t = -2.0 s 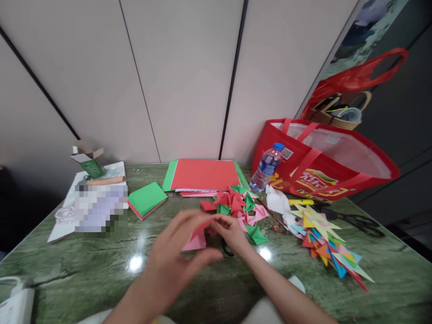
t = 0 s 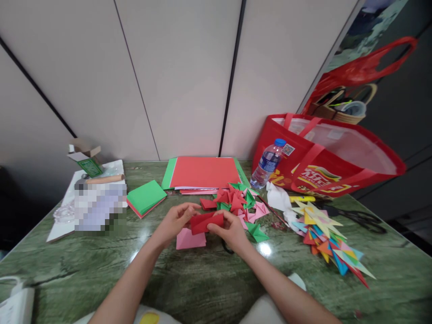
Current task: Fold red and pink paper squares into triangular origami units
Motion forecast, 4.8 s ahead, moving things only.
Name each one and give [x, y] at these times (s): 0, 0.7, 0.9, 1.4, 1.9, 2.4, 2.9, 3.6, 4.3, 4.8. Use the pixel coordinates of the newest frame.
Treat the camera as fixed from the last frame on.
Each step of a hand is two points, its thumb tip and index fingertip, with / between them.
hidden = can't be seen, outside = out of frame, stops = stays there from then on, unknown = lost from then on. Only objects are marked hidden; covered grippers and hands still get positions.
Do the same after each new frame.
left hand: [198, 209]/[202, 209] [209, 222]/[208, 217] [209, 221]/[208, 214] [206, 217]/[205, 211] [205, 216]/[206, 210] [205, 216]/[207, 211] [205, 215]/[207, 211] [205, 215]/[207, 213] [204, 217]/[205, 214] [204, 217]/[206, 216]
right hand: [208, 226]/[213, 220] [211, 222]/[212, 212] [212, 220]/[212, 213] [215, 217]/[215, 211] [216, 218]/[216, 210] [216, 218]/[218, 209] [216, 217]/[220, 210] [215, 218]/[218, 210] [214, 220]/[211, 213] [216, 218]/[213, 213]

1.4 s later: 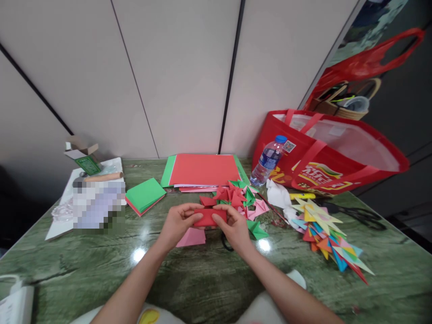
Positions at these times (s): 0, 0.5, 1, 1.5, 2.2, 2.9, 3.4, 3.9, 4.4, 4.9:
left hand: [205, 215]/[204, 209] [204, 214]/[206, 208] [204, 214]/[206, 210] [204, 213]/[206, 209] [205, 214]/[206, 211] [203, 215]/[204, 212] [204, 215]/[205, 214] [204, 216]/[206, 216] [213, 227]/[207, 225] [213, 225]/[210, 221]

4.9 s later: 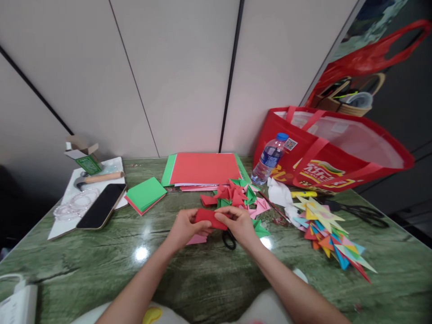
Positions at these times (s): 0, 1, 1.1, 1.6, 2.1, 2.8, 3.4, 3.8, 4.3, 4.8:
red paper square: [210, 219] [210, 223] [210, 223] [211, 218] [210, 218] [209, 218] [203, 214] [204, 219] [203, 216] [207, 212]
left hand: [214, 224]/[211, 219] [210, 222]/[213, 214] [210, 222]/[213, 215] [208, 219]/[211, 211] [208, 218]/[210, 209] [207, 218]/[209, 210] [200, 212]/[202, 204] [205, 217]/[207, 211] [208, 224]/[204, 197] [205, 220]/[203, 197]
right hand: [216, 215]/[215, 215] [213, 218]/[215, 215] [213, 218]/[215, 213] [209, 227]/[210, 211] [208, 225]/[212, 219] [208, 226]/[211, 217] [213, 219]/[213, 211] [212, 220]/[209, 218] [213, 219]/[210, 213] [216, 215]/[214, 208]

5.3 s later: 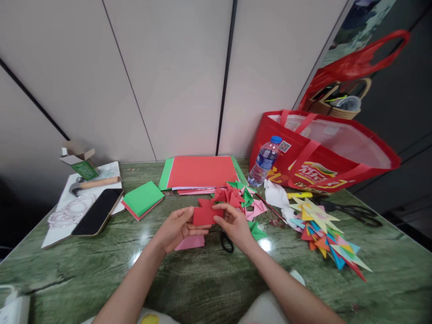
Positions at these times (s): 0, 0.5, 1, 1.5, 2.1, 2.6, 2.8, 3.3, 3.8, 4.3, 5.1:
left hand: [196, 210]/[204, 210] [197, 212]/[203, 212] [197, 209]/[201, 214] [190, 204]/[189, 210] [203, 219]/[203, 203] [204, 221]/[200, 213] [208, 227]/[205, 216] [206, 223]/[207, 217] [206, 223]/[205, 221] [207, 229]/[209, 219] [211, 226]/[211, 228]
right hand: [215, 218]/[214, 208] [215, 220]/[211, 208] [215, 220]/[207, 209] [208, 227]/[208, 226] [215, 215]/[215, 220] [208, 228]/[208, 221] [207, 227]/[205, 218] [210, 224]/[209, 212] [210, 224]/[209, 212] [209, 227]/[207, 216] [210, 226]/[213, 206]

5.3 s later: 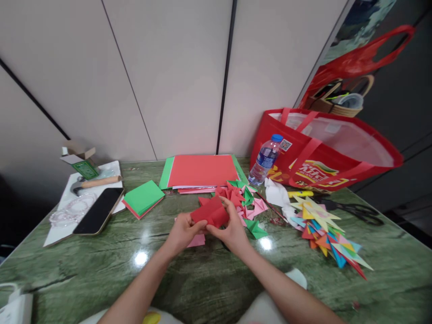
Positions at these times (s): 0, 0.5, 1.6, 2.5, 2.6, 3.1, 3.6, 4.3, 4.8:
red paper square: [210, 215] [208, 212] [209, 244] [200, 231] [199, 231] [200, 234] [203, 236] stops
left hand: [213, 223]/[213, 224] [212, 223]/[212, 225] [208, 247]/[206, 250] [203, 216]/[200, 221] [203, 216]/[200, 221] [206, 220]/[203, 225] [208, 226]/[205, 227] [210, 228]/[205, 226] [209, 232]/[207, 232]
right hand: [209, 225]/[219, 198] [212, 224]/[219, 203] [216, 216]/[215, 205] [213, 222]/[205, 211] [211, 224]/[202, 213] [207, 226]/[206, 218] [207, 228]/[208, 222] [208, 228]/[208, 222] [208, 223]/[209, 224]

